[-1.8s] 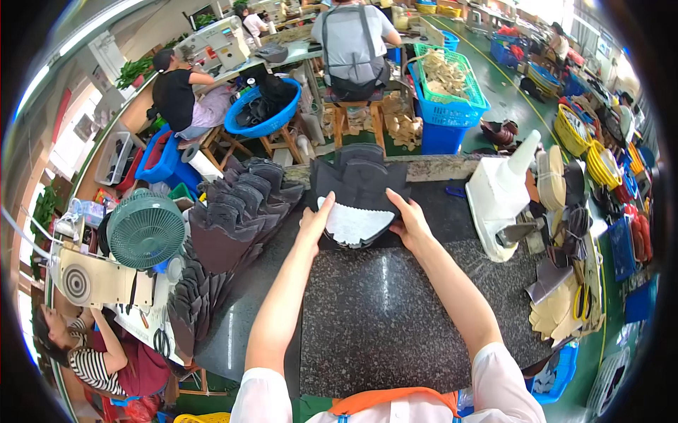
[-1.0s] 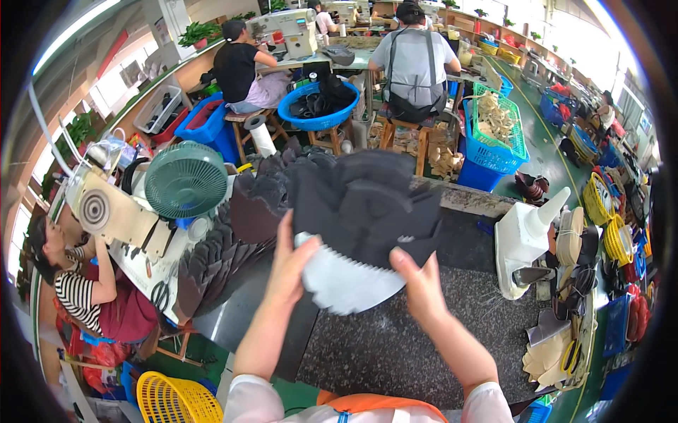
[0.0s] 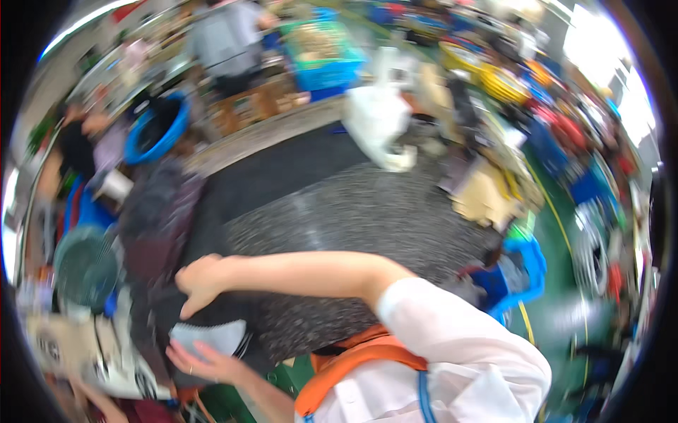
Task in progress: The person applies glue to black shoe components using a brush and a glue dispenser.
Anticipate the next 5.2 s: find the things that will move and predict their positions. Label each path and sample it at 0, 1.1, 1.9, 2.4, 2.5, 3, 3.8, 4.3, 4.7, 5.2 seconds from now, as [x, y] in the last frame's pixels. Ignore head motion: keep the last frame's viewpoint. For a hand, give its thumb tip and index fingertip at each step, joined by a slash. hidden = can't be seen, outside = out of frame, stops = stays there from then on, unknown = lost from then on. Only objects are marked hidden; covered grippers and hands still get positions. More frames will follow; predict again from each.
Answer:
glue brush: [408, 140] [408, 140] [415, 144] [360, 229] [401, 224] [387, 221] [412, 146] [383, 210] [435, 197] [410, 154]
stack of black shoe uppers: hidden [328, 267] [363, 235] stops
left hand: [194, 344]/[172, 342] [295, 285]/[258, 247] [365, 294]/[374, 266] [367, 291]/[371, 273] [364, 295]/[367, 272] [365, 293]/[363, 275] [373, 291]/[377, 267] [365, 294]/[364, 276] [357, 290]/[361, 266] [307, 171]/[275, 149]
right hand: [187, 318]/[190, 289] [342, 251]/[331, 215] [415, 145]/[415, 134] [378, 232]/[359, 227] [414, 232]/[397, 226] [386, 223]/[383, 216] [412, 149]/[412, 135] [394, 217]/[381, 213] [432, 203]/[432, 184] [417, 160]/[409, 144]

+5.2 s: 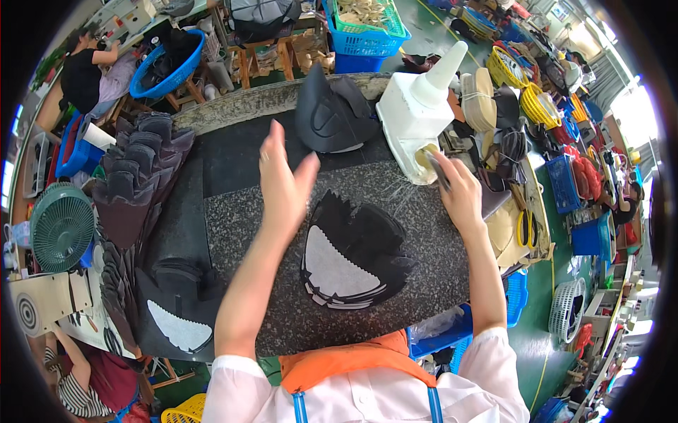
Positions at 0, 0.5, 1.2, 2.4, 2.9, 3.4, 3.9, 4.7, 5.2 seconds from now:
glue brush: [436, 168] [367, 234] [435, 155] [392, 284] [425, 198] [432, 162] [346, 211] [410, 251] [429, 159]
black shoe upper with white toe: [355, 252] [355, 252] [361, 257] [324, 118] [324, 118] hidden hidden hidden hidden
black shoe upper with white toe: hidden hidden hidden [353, 256] [358, 256] [296, 105] [319, 110] [319, 110] hidden
black shoe upper with white toe: hidden hidden hidden hidden hidden [356, 255] [356, 255] [356, 255] [302, 100]
left hand: [309, 159]/[274, 124] [349, 308]/[352, 287] [324, 305]/[342, 284] [347, 312]/[347, 294] [332, 302]/[348, 285] [279, 122]/[271, 103] [348, 313]/[355, 295] [340, 310]/[345, 290] [284, 160]/[292, 132]
right hand: [442, 176]/[438, 156] [376, 242]/[363, 234] [428, 158]/[430, 155] [403, 302]/[390, 287] [422, 205]/[421, 190] [434, 172]/[430, 156] [355, 217]/[347, 207] [411, 254]/[410, 248] [426, 164]/[426, 155]

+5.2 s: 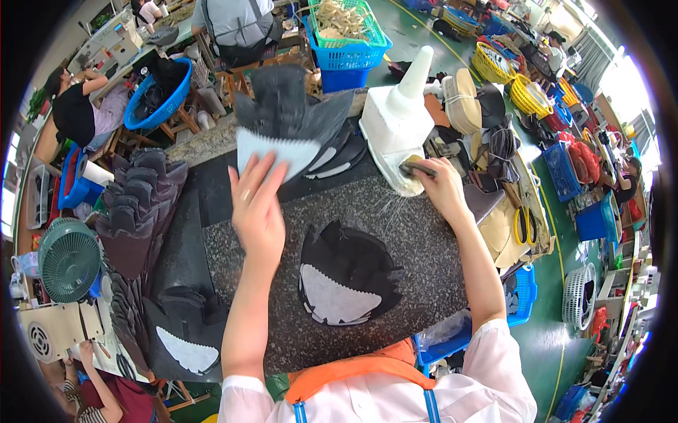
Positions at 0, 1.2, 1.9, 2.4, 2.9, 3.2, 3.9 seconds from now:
glue brush: [418, 168] [394, 311] [454, 270] [458, 273] [460, 280] [464, 273] [420, 163]
white glue dispenser: [397, 123] [397, 123] [406, 122] [457, 117] [454, 108] [422, 125] [405, 122]
black shoe upper with white toe: [286, 125] [301, 150] hidden hidden hidden hidden hidden
left hand: [273, 185]/[278, 158] [340, 324]/[344, 310] [402, 146]/[368, 78] [432, 137]/[460, 73] [433, 132]/[469, 66] [411, 135]/[427, 76] [378, 242]/[370, 191]
right hand: [416, 174]/[415, 165] [396, 319]/[392, 313] [447, 271]/[453, 263] [453, 273]/[459, 265] [455, 278]/[462, 270] [459, 271]/[468, 262] [420, 171]/[421, 160]

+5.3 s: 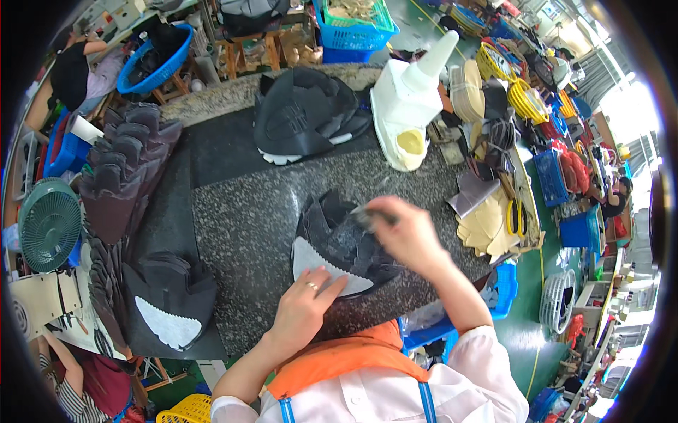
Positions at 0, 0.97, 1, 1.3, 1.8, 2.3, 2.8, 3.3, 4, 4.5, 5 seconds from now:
glue brush: [373, 216] [372, 280] [369, 294] [433, 152] [406, 194] [360, 303] [379, 223] [418, 141] [380, 248] [429, 153] [332, 210]
black shoe upper with white toe: hidden [338, 244] [338, 244] [341, 244] [296, 120] [296, 120] [296, 120] hidden hidden hidden hidden
black shoe upper with white toe: hidden hidden hidden hidden [339, 244] [339, 244] [339, 244] [298, 152] [297, 124] [297, 124] hidden
black shoe upper with white toe: hidden hidden hidden hidden hidden hidden hidden [337, 252] [337, 252] [319, 203] [291, 122]
left hand: [322, 299]/[334, 281] [329, 306]/[332, 287] [328, 306]/[331, 287] [321, 297]/[331, 280] [328, 277]/[327, 247] [328, 304]/[328, 285] [326, 306]/[327, 286] [276, 215]/[286, 186] [329, 310]/[329, 289] [274, 232]/[275, 204] [335, 307]/[338, 281]
right hand: [383, 219]/[378, 205] [390, 279]/[377, 269] [387, 291]/[376, 280] [434, 165]/[434, 150] [397, 200]/[392, 189] [378, 310]/[363, 297] [368, 231]/[362, 220] [416, 145]/[417, 138] [386, 264]/[372, 256] [432, 163]/[432, 153] [346, 215]/[335, 206]

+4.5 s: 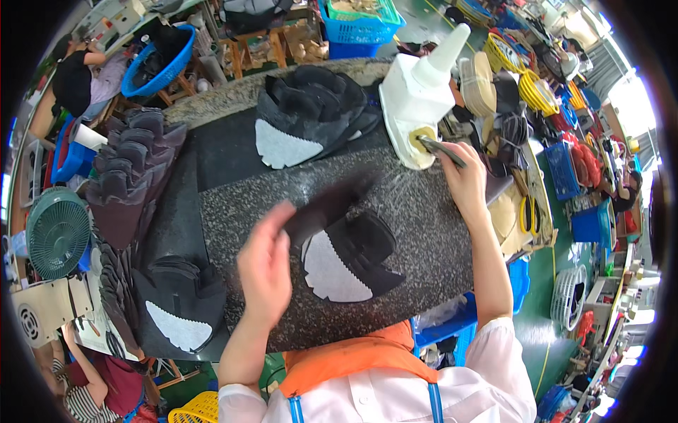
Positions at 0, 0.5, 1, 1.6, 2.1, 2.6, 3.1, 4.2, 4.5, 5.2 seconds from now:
glue brush: [440, 149] [341, 212] [425, 268] [444, 169] [381, 269] [437, 147] [448, 136] [424, 134] [433, 145] [405, 268]
stack of black shoe uppers: [179, 305] [179, 305] [179, 305] [179, 305] [179, 305] [179, 305] [179, 305] [345, 246] [351, 241] [346, 243]
black shoe upper with white toe: [326, 206] [295, 123] [295, 123] hidden hidden hidden hidden hidden hidden hidden
black shoe upper with white toe: hidden hidden hidden [343, 244] [343, 244] [351, 205] [270, 127] stops
left hand: [281, 236]/[281, 208] [346, 308]/[348, 283] [334, 303]/[336, 285] [298, 217]/[307, 188] [336, 302]/[337, 282] [290, 248]/[299, 222] [195, 284]/[136, 276] [288, 248]/[275, 215] [343, 300]/[352, 260] [339, 309]/[343, 291]
right hand: [442, 159]/[442, 149] [355, 216]/[344, 208] [419, 273]/[418, 253] [421, 180]/[420, 158] [389, 288]/[375, 274] [440, 156]/[440, 142] [449, 142]/[445, 132] [423, 141]/[425, 132] [439, 155]/[435, 132] [409, 285]/[392, 268]

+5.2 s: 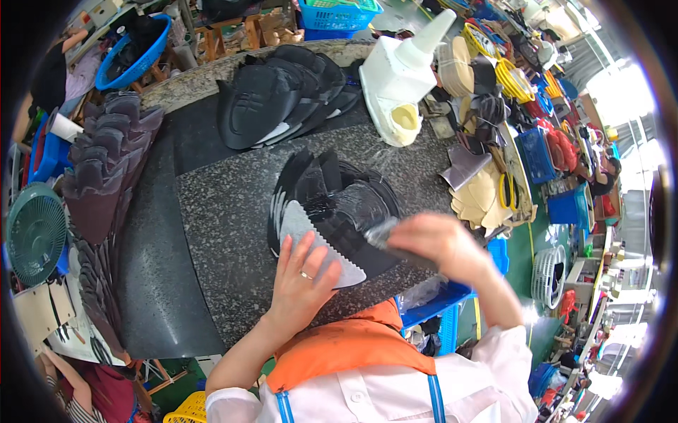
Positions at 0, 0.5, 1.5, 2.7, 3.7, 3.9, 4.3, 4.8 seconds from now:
glue brush: [397, 241] [435, 120] [365, 217] [419, 124] [431, 126] [432, 127] [353, 206] [372, 297]
black shoe upper with white toe: [337, 224] [344, 221] [248, 104] [248, 104] hidden hidden hidden hidden
black shoe upper with white toe: hidden hidden [331, 225] [331, 225] [210, 113] [252, 104] stops
left hand: [329, 289]/[334, 268] [317, 281]/[331, 258] [320, 293]/[332, 271] [332, 265]/[353, 243] [172, 143]/[170, 123] [281, 198]/[249, 155] [324, 288]/[339, 271] [321, 293]/[323, 272]
right hand: [402, 258]/[385, 241] [435, 129]/[435, 118] [388, 231]/[367, 216] [418, 118]/[420, 108] [430, 131]/[430, 122] [430, 133]/[434, 118] [367, 201]/[352, 188] [385, 299]/[377, 281]

